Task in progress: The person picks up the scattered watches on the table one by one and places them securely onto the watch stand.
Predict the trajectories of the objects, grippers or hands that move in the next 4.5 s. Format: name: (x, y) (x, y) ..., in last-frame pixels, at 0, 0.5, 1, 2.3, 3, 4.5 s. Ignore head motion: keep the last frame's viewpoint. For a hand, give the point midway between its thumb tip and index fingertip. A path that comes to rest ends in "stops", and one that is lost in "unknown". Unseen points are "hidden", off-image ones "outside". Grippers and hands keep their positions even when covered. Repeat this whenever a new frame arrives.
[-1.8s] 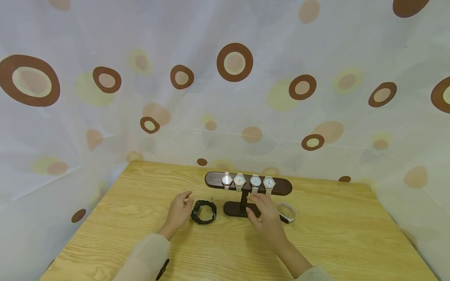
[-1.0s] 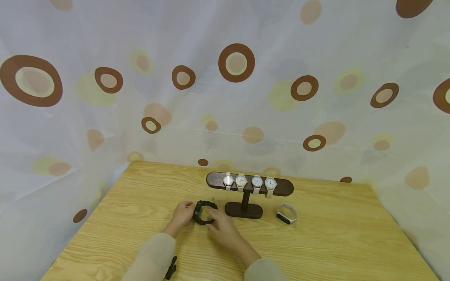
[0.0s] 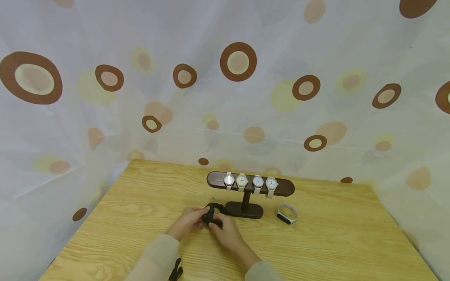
black sports watch: (213, 214) (219, 213) (228, 214) (227, 210) (211, 205) (207, 178)
left hand: (215, 207) (218, 205) (227, 207) (227, 203) (211, 199) (207, 171)
right hand: (215, 219) (225, 219) (235, 220) (254, 213) (279, 193) (286, 186)

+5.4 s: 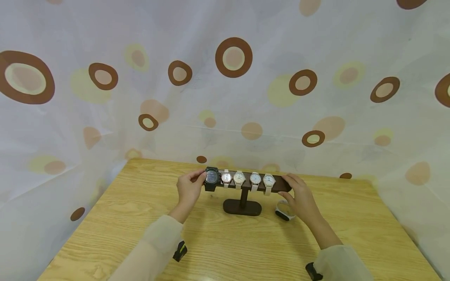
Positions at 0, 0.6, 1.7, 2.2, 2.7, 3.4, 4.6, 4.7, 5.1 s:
fitness tracker with grey strap: (284, 212) (284, 212) (284, 212) (284, 212) (284, 212) (283, 210) (274, 217) (271, 219) (261, 223)
left hand: (212, 171) (212, 171) (206, 172) (206, 180) (210, 192) (235, 213) (255, 217) (257, 217) (263, 213)
right hand: (283, 183) (283, 183) (283, 183) (284, 184) (292, 189) (285, 214) (278, 216) (276, 217) (268, 219)

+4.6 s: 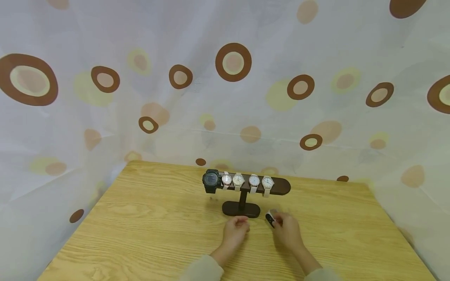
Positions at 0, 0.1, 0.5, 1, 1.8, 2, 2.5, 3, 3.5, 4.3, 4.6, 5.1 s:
fitness tracker with grey strap: (272, 219) (270, 220) (260, 224) (268, 221) (294, 191) (292, 188) (288, 186) (284, 187) stops
left hand: (253, 219) (255, 219) (262, 215) (266, 211) (229, 204) (217, 198) (207, 180) (209, 178) (209, 178) (209, 178) (205, 179) (197, 193)
right hand: (276, 218) (274, 218) (267, 221) (275, 217) (300, 189) (298, 186) (294, 184) (291, 184) (289, 183) (287, 184) (294, 185) (310, 215)

